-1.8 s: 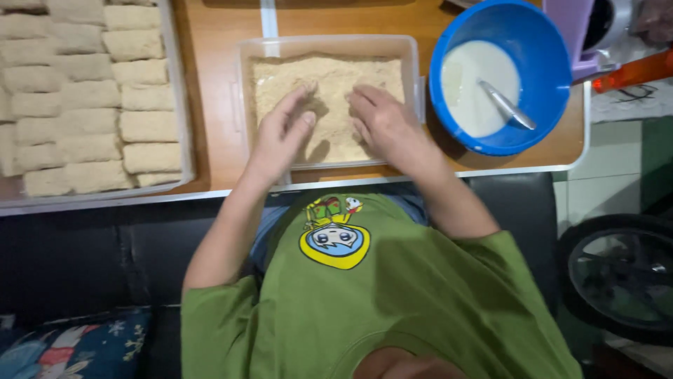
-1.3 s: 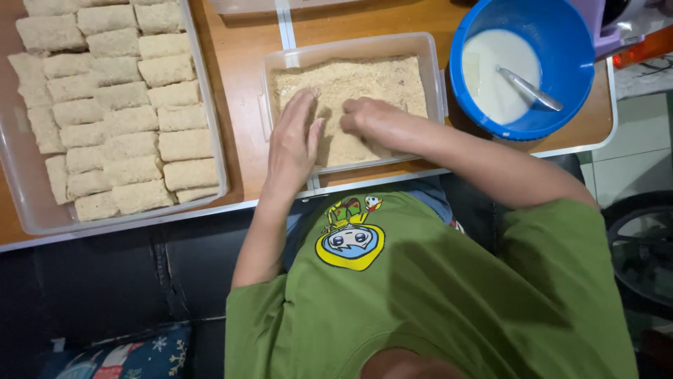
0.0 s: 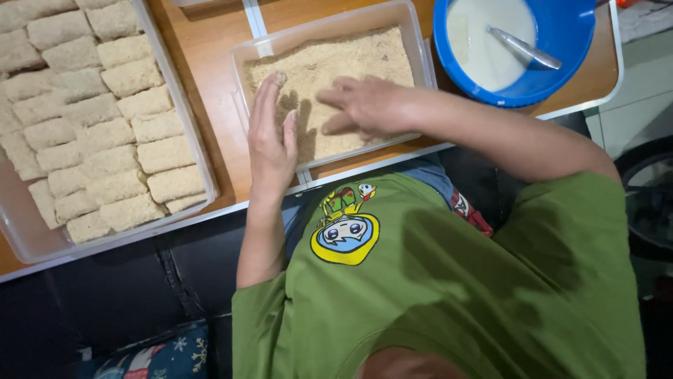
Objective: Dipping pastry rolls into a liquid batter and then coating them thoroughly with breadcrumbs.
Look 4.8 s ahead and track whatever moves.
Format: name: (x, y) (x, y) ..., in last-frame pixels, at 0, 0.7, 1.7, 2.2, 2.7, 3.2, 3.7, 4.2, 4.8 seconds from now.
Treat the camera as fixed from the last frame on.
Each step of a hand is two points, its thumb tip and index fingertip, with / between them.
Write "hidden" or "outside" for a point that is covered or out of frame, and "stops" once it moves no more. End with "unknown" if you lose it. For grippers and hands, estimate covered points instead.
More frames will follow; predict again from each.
left hand: (290, 114)/(276, 78) (289, 117)/(275, 82) (289, 113)/(268, 78) (290, 113)/(270, 77) (293, 112)/(271, 78) (295, 115)/(270, 82) (286, 115)/(270, 75) (275, 124)/(262, 77) (276, 127)/(262, 78)
right hand: (358, 136)/(320, 129) (344, 106)/(345, 99) (329, 133)/(323, 134) (346, 81)/(351, 50) (385, 64)/(382, 46) (402, 105)/(400, 94) (365, 99)/(352, 69) (319, 80)/(317, 69) (269, 105)/(258, 84)

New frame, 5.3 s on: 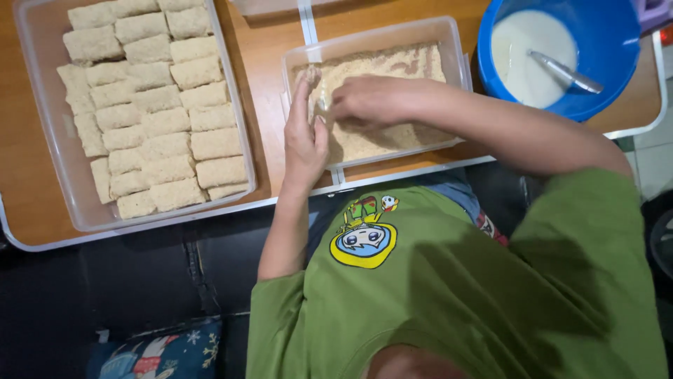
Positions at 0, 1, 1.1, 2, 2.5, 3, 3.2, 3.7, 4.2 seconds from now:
left hand: (313, 120)/(303, 76) (313, 128)/(308, 83) (313, 127)/(310, 82) (321, 122)/(315, 83) (324, 136)/(327, 102) (326, 141)/(325, 95) (325, 145)/(332, 95) (315, 126)/(324, 93) (322, 131)/(334, 100)
right hand: (358, 128)/(345, 121) (360, 105)/(354, 90) (360, 114)/(354, 95) (366, 108)/(366, 102) (365, 109)/(367, 104) (358, 124)/(340, 86) (328, 160)/(328, 101) (332, 179)/(327, 115) (345, 132)/(347, 99)

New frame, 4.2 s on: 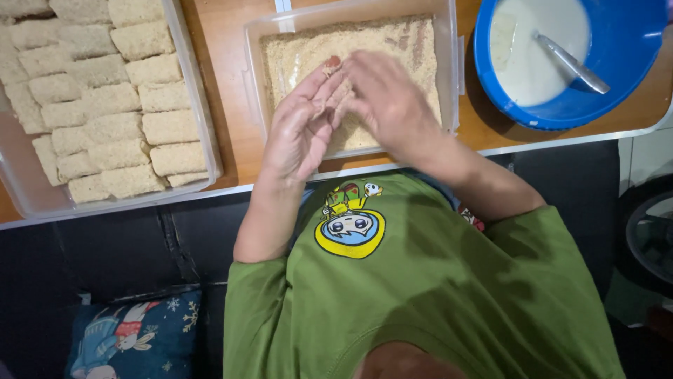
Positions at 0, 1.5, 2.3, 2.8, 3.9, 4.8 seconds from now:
metal fork: (571, 63) (571, 63) (571, 63) (571, 63) (525, 44) (544, 85)
left hand: (320, 103)/(334, 63) (327, 101)/(344, 68) (337, 106)/(322, 54) (326, 89)/(332, 71) (447, 27)/(464, 16) (457, 25)/(484, 14)
right hand: (346, 104)/(351, 64) (385, 78)/(379, 66) (372, 87)/(372, 81) (384, 87)/(382, 74) (555, 74)/(546, 65) (582, 91)/(573, 90)

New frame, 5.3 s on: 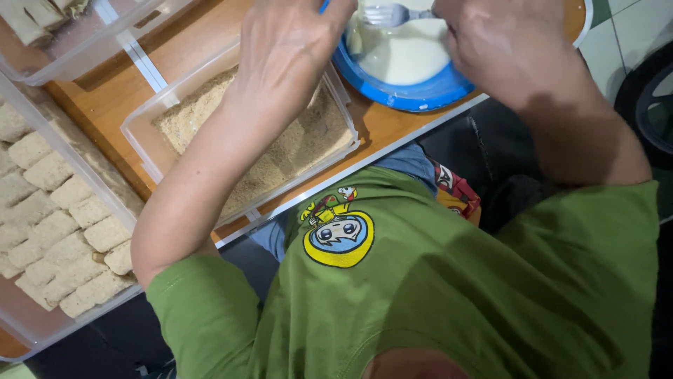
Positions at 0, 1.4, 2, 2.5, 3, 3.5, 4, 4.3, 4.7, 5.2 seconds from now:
metal fork: (408, 15) (447, 18) (408, 14) (409, 28) (421, 37) (431, 42) (440, 14) (461, 22) (453, 20) (441, 16)
pale pastry roll: (356, 32) (366, 27) (360, 19) (363, 38) (368, 43) (380, 49) (408, 41) (420, 25) (431, 13) outside
right hand: (454, 29)/(454, 26) (466, 27)/(466, 22) (425, 13)/(420, 9) (437, 26)/(425, 24) (449, 27)/(440, 22) (458, 42)/(450, 28) (449, 15)/(446, 5) (476, 8)/(473, 4) (459, 12)/outside (446, 4)/outside

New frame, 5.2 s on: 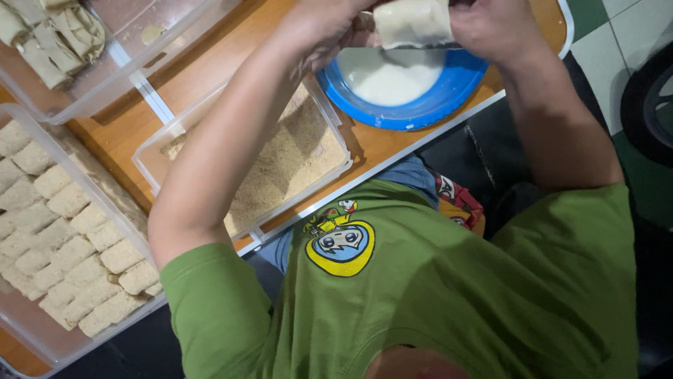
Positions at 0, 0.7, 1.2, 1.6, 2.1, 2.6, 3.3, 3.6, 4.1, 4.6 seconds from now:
pale pastry roll: (413, 23) (407, 3) outside outside outside outside outside outside outside (350, 5)
left hand: outside/(394, 8) outside outside outside outside outside outside outside outside outside
right hand: (422, 28)/(417, 11) (412, 21)/outside outside outside outside (412, 3)/outside (411, 2)/outside outside outside outside

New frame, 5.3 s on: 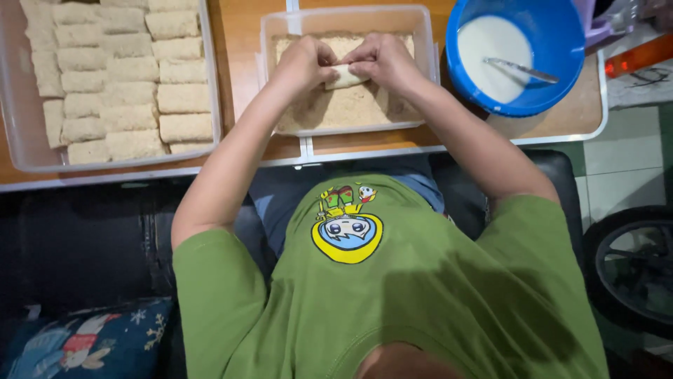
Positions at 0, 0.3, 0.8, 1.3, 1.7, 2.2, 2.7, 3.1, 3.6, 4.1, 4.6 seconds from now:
left hand: (337, 75)/(335, 67) (331, 89)/(326, 67) (319, 103)/(315, 88) (325, 90)/(331, 84) (324, 101)/(329, 94) (328, 127)/(322, 104) (336, 100)/(340, 81) (335, 113)/(339, 102) (336, 147)/(320, 94) (324, 128)/(320, 112) (338, 103)/(340, 69)
right hand: (352, 71)/(345, 59) (379, 101)/(379, 64) (396, 98)/(390, 75) (359, 76)/(356, 70) (359, 95)/(359, 84) (387, 126)/(387, 100) (361, 100)/(355, 81) (353, 110)/(350, 98) (378, 126)/(391, 100) (396, 129)/(391, 113) (366, 80)/(362, 68)

